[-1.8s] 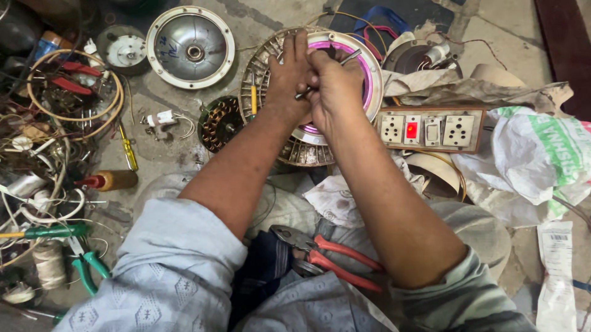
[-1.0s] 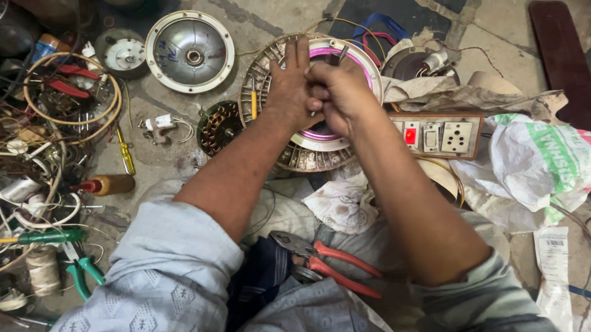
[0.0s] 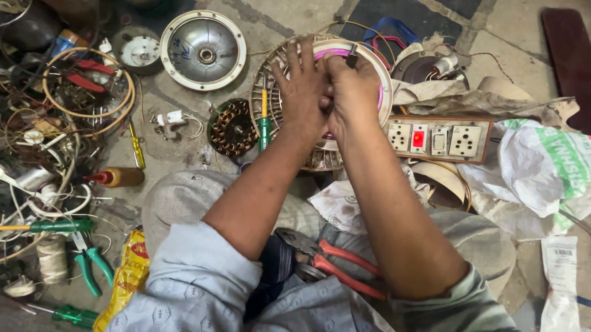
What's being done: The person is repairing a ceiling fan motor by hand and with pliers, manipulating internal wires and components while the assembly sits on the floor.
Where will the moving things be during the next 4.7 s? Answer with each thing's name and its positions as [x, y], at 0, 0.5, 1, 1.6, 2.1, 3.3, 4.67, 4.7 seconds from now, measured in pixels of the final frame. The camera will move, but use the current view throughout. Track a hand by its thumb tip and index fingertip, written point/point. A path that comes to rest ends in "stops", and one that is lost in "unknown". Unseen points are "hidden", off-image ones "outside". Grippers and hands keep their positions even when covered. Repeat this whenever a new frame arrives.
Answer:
metal T-handle tool: [346, 70] [344, 68] [337, 70] [344, 66] [338, 69] [332, 79] [328, 73] [327, 74]
left hand: [328, 87]/[320, 50] [327, 108]/[332, 58] [346, 118]/[329, 54] [329, 108]/[324, 60] [330, 91]/[330, 64] [331, 118]/[330, 68] [330, 103]/[320, 60] [332, 105]/[322, 59]
right hand: [327, 53]/[336, 52] [325, 47]/[331, 60] [316, 75]/[317, 72] [325, 60]/[346, 48] [318, 76]/[350, 44] [318, 83]/[327, 59] [317, 83]/[320, 53] [317, 83]/[318, 53]

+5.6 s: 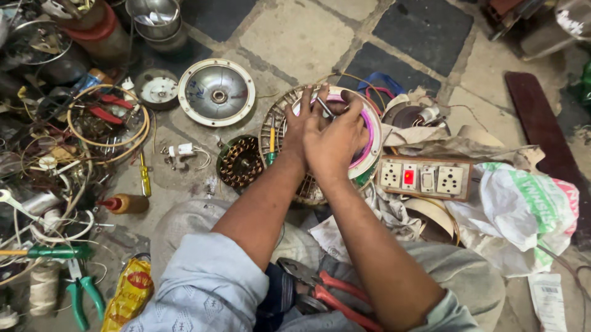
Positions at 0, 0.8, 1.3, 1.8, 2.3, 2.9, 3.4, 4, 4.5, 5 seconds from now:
metal T-handle tool: [332, 112] [332, 114] [331, 117] [332, 120] [333, 123] [330, 124] [331, 123] [340, 131] [353, 146] [353, 146]
left hand: [326, 140]/[329, 115] [336, 140]/[340, 109] [338, 139]/[343, 103] [337, 146]/[342, 109] [333, 143]/[337, 106] [331, 149]/[337, 107] [336, 146]/[342, 98] [326, 150]/[340, 106] [347, 145]/[331, 93] [338, 155]/[326, 109]
right hand: [314, 113]/[348, 93] [305, 119]/[341, 102] [305, 119]/[337, 103] [309, 120]/[335, 108] [316, 116]/[331, 113] [316, 118]/[330, 110] [314, 121]/[331, 116] [321, 130]/[337, 103] [497, 304]/[519, 276] [348, 246]/[364, 185]

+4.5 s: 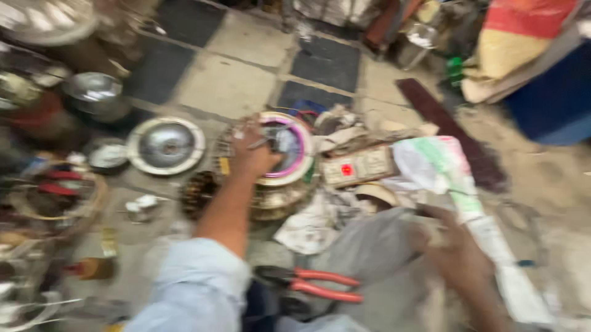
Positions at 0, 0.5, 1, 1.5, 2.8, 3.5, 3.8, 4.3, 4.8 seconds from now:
stained white rag: [314, 224] [314, 224] [319, 217] [323, 179] [333, 208] [309, 191] [307, 204] [316, 207] [316, 207]
left hand: [283, 155]/[260, 118] [277, 163]/[259, 130] [224, 173]/[269, 165] [312, 202]/[320, 191] [337, 228]/[355, 221] [288, 201]/[296, 187] [296, 199]/[295, 190] [271, 151]/[262, 127] [268, 150]/[265, 123]
right hand: [421, 237]/[429, 213] [305, 235]/[304, 181] [316, 213]/[317, 205] [318, 185]/[317, 180] [342, 184]/[337, 182] [296, 221]/[303, 198] [325, 183]/[332, 170] [290, 123]/[280, 124] [285, 126]/[276, 124]

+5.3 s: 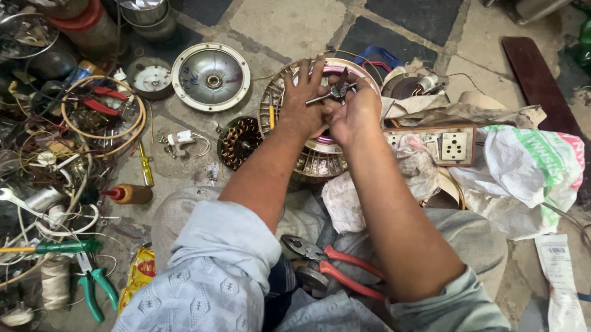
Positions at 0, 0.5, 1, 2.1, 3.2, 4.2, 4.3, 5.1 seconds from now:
metal T-handle tool: [337, 91] [334, 92] [331, 91] [337, 92] [346, 85] [352, 95] [350, 92] [346, 74]
left hand: [328, 114]/[327, 95] [331, 111]/[331, 87] [333, 112]/[336, 84] [318, 104]/[336, 80] [317, 129]/[337, 78] [323, 116]/[331, 85] [324, 116]/[334, 83] [329, 124]/[338, 79]
right hand: [361, 79]/[346, 75] [359, 78]/[345, 77] [362, 79]/[343, 78] [321, 91]/[368, 74] [324, 96]/[362, 69] [323, 92]/[360, 71] [324, 92]/[359, 71] [328, 88]/[353, 65]

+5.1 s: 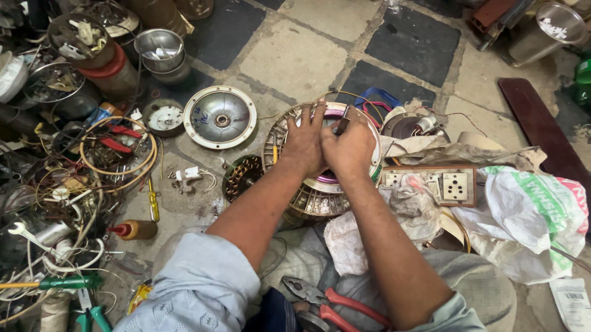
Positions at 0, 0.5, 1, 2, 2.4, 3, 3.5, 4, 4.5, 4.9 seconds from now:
left hand: [331, 160]/[340, 119] [333, 157]/[338, 118] [329, 156]/[335, 121] [332, 161]/[333, 124] [335, 163]/[331, 127] [332, 155]/[325, 124] [332, 157]/[329, 127] [337, 158]/[328, 130] [336, 160]/[333, 123] [336, 161]/[339, 122]
right hand: [329, 128]/[353, 106] [328, 129]/[342, 112] [326, 132]/[344, 105] [324, 133]/[339, 105] [322, 134]/[330, 105] [324, 124]/[334, 115] [325, 128]/[327, 114] [327, 129]/[328, 111] [326, 130]/[325, 112] [320, 134]/[327, 118]

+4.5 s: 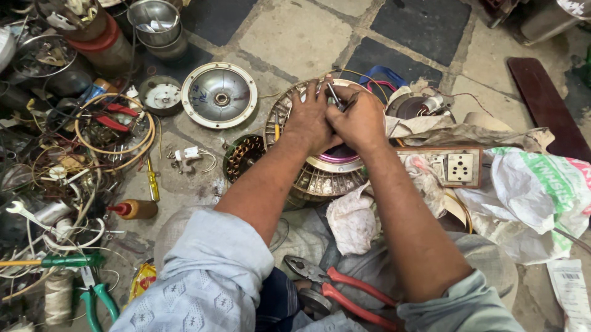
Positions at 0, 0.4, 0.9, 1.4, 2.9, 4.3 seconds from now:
metal T-handle tool: [340, 103] [337, 102] [336, 104] [336, 102] [336, 117] [328, 96]
left hand: [341, 141]/[338, 102] [341, 141]/[345, 100] [337, 137]/[340, 98] [340, 136]/[343, 99] [344, 141]/[329, 101] [337, 132]/[338, 88]
right hand: [332, 108]/[331, 89] [326, 112]/[332, 96] [323, 95]/[334, 92] [322, 96]/[335, 97] [427, 140]/[419, 107] [313, 87]/[329, 95]

